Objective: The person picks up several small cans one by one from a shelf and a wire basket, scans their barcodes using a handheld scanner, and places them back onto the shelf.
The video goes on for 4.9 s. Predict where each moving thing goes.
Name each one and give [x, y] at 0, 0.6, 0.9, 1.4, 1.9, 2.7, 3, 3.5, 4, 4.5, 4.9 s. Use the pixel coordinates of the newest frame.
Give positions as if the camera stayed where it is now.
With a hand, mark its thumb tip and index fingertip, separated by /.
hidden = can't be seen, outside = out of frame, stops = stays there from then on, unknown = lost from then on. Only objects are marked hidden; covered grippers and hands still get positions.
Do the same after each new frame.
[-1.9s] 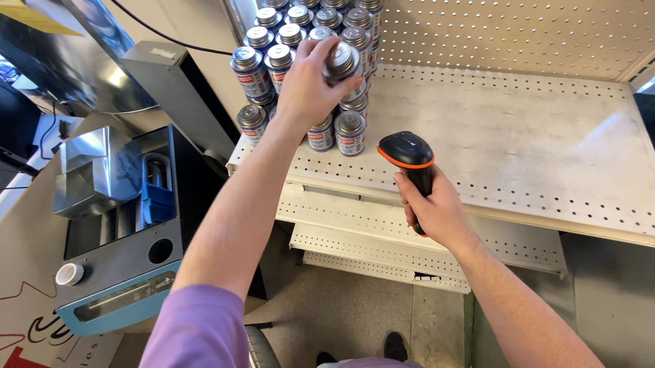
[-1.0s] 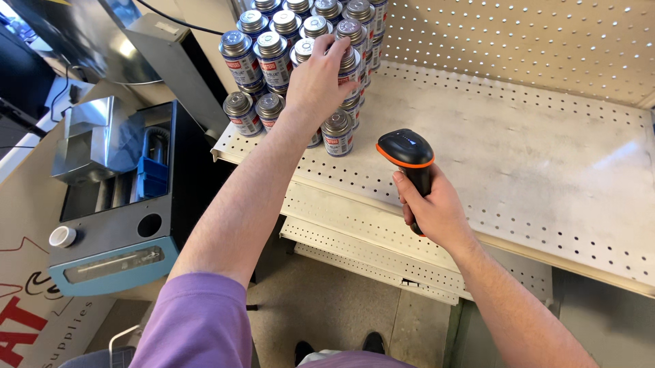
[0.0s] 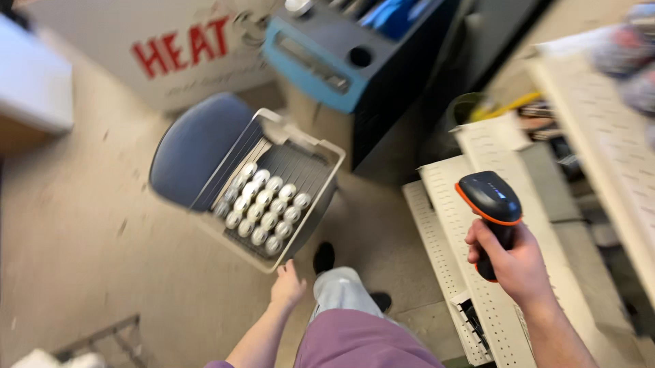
black and orange barcode scanner: [492, 212] [326, 178] [308, 176] [299, 176] [298, 175] [337, 192] [390, 220] [622, 291] outside outside outside
small metal can with blue and red label: [249, 171] [249, 171] [249, 171] [250, 170] [253, 169] [286, 161] [341, 164] [480, 198] [612, 209] outside outside
left hand: [306, 278]/[293, 260] [287, 237]/[284, 225] [287, 208]/[280, 198] [252, 180]/[251, 162] [245, 180]/[252, 165] [281, 180]/[275, 161] [326, 163]/[332, 146] [468, 195]/[471, 177] [603, 200]/[610, 173] outside outside
right hand: [476, 222]/[473, 236] [321, 189]/[325, 192] [303, 186]/[307, 188] [294, 186]/[297, 185] [292, 184]/[296, 184] [327, 205]/[331, 211] [376, 230]/[379, 236] [581, 294]/[570, 301] outside [648, 292]/[627, 303] [626, 263]/[613, 267]

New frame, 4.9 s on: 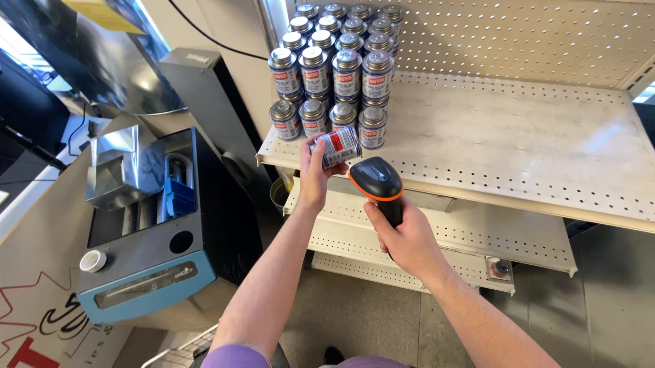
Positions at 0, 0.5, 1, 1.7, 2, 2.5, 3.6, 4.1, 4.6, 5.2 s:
black and orange barcode scanner: [380, 189] [382, 183] [386, 181] [398, 174] [390, 172] [379, 165] [368, 170] [368, 168] [349, 201] [272, 307]
small metal can with blue and red label: [337, 146] [334, 143] [333, 144] [314, 168] [266, 112] [275, 91] stops
left hand: [318, 140]/[321, 133] [314, 140]/[314, 130] [312, 140]/[313, 132] [321, 167]/[292, 158] [281, 112]/[255, 98] [290, 93]/[268, 77] [291, 96]/[272, 79] [276, 120]/[247, 107] [303, 362]/[276, 361] outside
right hand: [370, 208]/[374, 212] [372, 200]/[378, 212] [375, 198]/[386, 211] [387, 190]/[395, 194] [378, 185]/[387, 193] [367, 176]/[376, 183] [354, 182]/[364, 187] [355, 181]/[364, 190] [345, 215]/[357, 228] [279, 321]/[276, 321]

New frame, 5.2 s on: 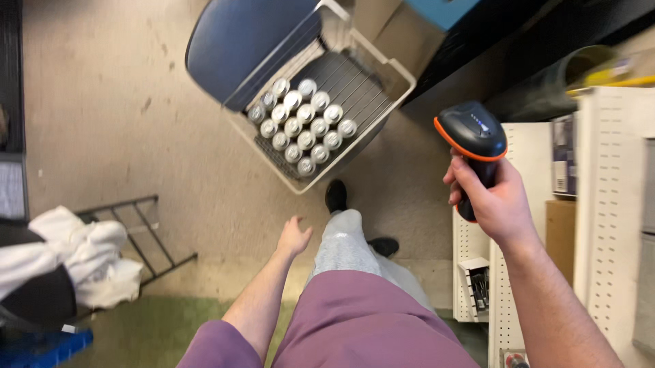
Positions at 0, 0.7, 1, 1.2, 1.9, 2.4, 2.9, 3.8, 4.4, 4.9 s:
black and orange barcode scanner: [474, 146] [374, 109] [358, 103] [353, 99] [380, 88] [458, 139] outside outside outside outside
small metal can with blue and red label: [307, 89] [307, 89] [307, 89] [308, 91] [307, 73] [392, 132] [503, 182] outside outside outside
left hand: [311, 229]/[301, 219] [307, 124]/[300, 104] [305, 101]/[307, 73] [303, 101]/[312, 82] [315, 88]/[303, 68] [385, 144]/[379, 123] [488, 179]/[498, 150] outside outside outside
right hand: [457, 163]/[452, 157] [363, 123]/[366, 124] [348, 116]/[351, 115] [344, 113]/[347, 110] [367, 100]/[371, 102] [440, 152]/[441, 155] [632, 267]/[628, 268] outside outside outside

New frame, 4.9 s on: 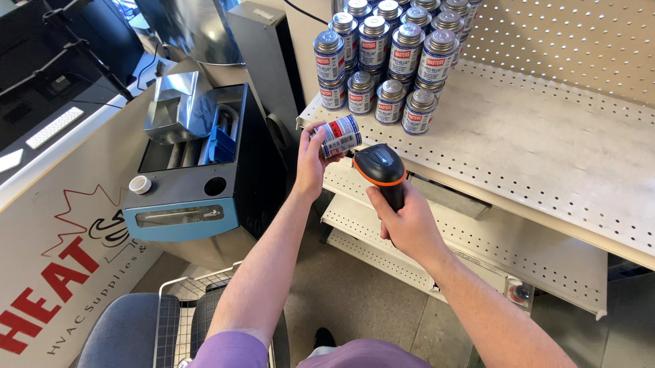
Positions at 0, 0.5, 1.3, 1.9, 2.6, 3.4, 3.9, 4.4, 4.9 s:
black and orange barcode scanner: [383, 176] [383, 179] [391, 166] [404, 156] [420, 149] [419, 161] [341, 227] [275, 294] [251, 306]
small metal can with blue and red label: [337, 136] [334, 141] [325, 139] [355, 58] [367, 63] [359, 58] stops
left hand: [319, 130]/[322, 122] [317, 135]/[319, 127] [311, 129]/[311, 124] [367, 65]/[352, 31] [379, 71]/[366, 41] [365, 168]/[354, 143] outside outside [231, 351]/[215, 343]
right hand: [373, 192]/[378, 200] [374, 196]/[380, 206] [378, 182]/[385, 188] [390, 165]/[399, 173] [403, 157]/[411, 163] [405, 172]/[412, 179] [335, 244]/[346, 247] [280, 311]/[285, 308] [255, 318]/[257, 314]

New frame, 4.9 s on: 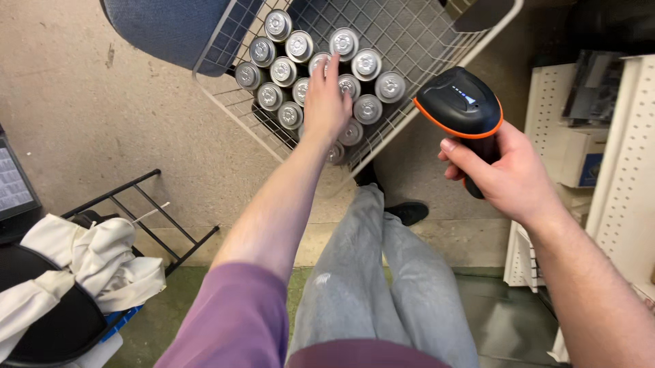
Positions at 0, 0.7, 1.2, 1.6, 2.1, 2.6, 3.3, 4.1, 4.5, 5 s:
black and orange barcode scanner: [464, 118] [437, 96] [518, 143] outside hidden hidden hidden hidden hidden hidden
small metal can with blue and red label: [344, 44] [342, 47] [357, 69] [528, 136] outside hidden hidden hidden hidden hidden
left hand: [343, 93]/[335, 57] [342, 58]/[348, 33] [372, 85]/[339, 51] [522, 173]/[498, 98] outside unknown
right hand: [447, 146]/[454, 140] [420, 125]/[427, 116] [492, 174]/[498, 167] outside unknown

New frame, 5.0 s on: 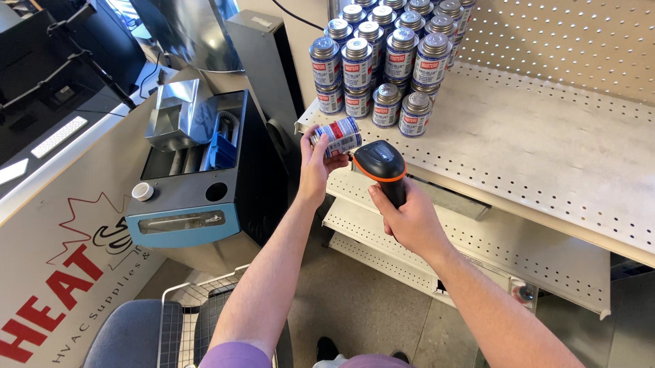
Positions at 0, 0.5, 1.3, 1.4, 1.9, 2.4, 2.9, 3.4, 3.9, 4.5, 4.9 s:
black and orange barcode scanner: [384, 173] [393, 164] [422, 163] [424, 164] [425, 166] [440, 175] [442, 183] [346, 231] [272, 308] [270, 308] [266, 314]
small metal can with blue and red label: [337, 137] [337, 133] [392, 81] [393, 80] [391, 78] [390, 74] [387, 73] hidden hidden hidden hidden
left hand: [322, 135]/[317, 126] [334, 129]/[316, 113] [403, 84]/[395, 50] [405, 79]/[396, 50] [399, 86]/[394, 49] [401, 79]/[393, 47] [364, 182]/[357, 165] outside outside [244, 348]/[227, 334] [247, 349]/[242, 330]
right hand: [375, 192]/[378, 199] [380, 182]/[386, 191] [408, 178]/[413, 190] [411, 178]/[416, 191] [414, 180]/[419, 191] [429, 190]/[433, 200] [431, 201]/[434, 209] [343, 250]/[348, 252] [276, 324]/[284, 321] [270, 324]/[275, 321] [267, 328]/[272, 326]

